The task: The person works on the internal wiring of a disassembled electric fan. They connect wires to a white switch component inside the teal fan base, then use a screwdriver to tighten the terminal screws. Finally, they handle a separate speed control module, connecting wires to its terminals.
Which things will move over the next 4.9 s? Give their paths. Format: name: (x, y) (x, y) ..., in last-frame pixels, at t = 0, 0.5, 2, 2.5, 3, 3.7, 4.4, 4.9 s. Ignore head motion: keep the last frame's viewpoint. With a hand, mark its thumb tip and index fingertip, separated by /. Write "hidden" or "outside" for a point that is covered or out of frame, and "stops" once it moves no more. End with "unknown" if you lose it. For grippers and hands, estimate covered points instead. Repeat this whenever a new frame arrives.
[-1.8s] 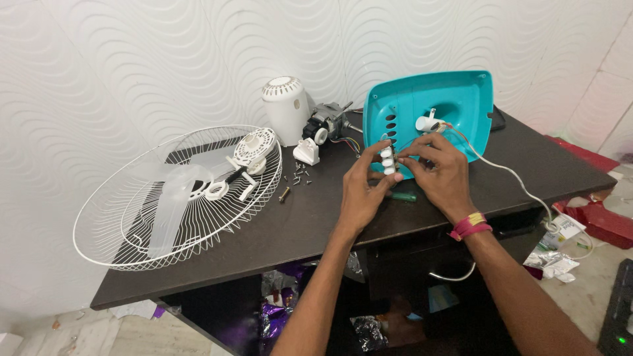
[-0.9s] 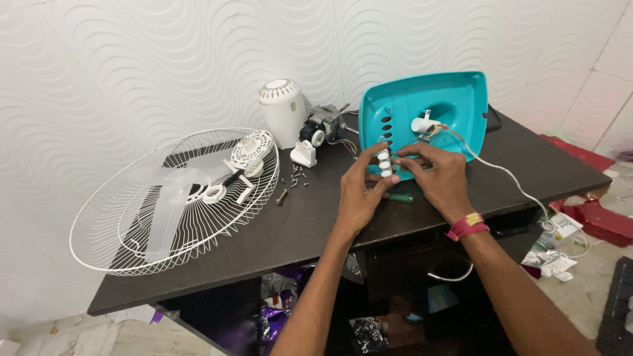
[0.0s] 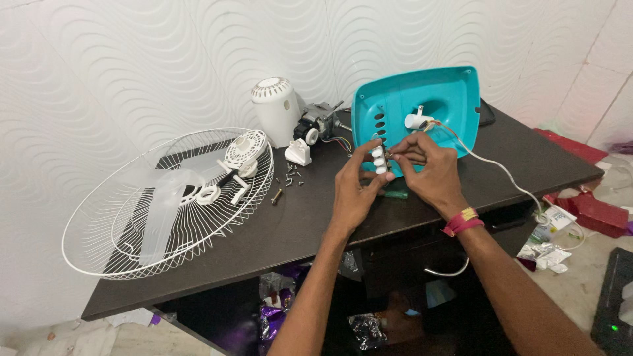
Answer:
white push-button speed switch: (380, 160) (382, 162) (379, 160) (374, 161) (366, 169) (378, 170) (390, 172) (390, 172)
thin electrical wire: (392, 154) (393, 157) (393, 156) (396, 153) (400, 146) (410, 146) (406, 142) (401, 146)
left hand: (395, 175)/(380, 140) (397, 178)/(382, 143) (395, 176)/(379, 141) (391, 173)/(375, 139) (374, 178)/(366, 148) (411, 154)/(406, 150) (396, 152)/(400, 146) (396, 151)/(396, 148)
right hand: (398, 155)/(400, 147) (398, 155)/(405, 147) (395, 159)/(402, 152) (398, 153)/(404, 147) (404, 146)/(410, 141) (414, 140)/(415, 137) (411, 139)/(415, 131) (401, 144)/(407, 143)

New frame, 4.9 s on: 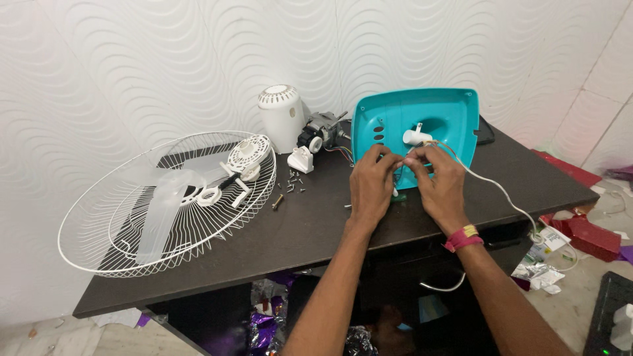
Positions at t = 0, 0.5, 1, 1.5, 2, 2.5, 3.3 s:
left hand: (400, 163)/(400, 160) (396, 172)/(404, 162) (387, 166)/(396, 154) stops
right hand: (406, 157)/(411, 156) (412, 154)/(414, 168) (404, 164)/(403, 153) (401, 163)/(403, 159) (410, 157)/(411, 173) (404, 164)/(409, 154) (404, 163)/(405, 160)

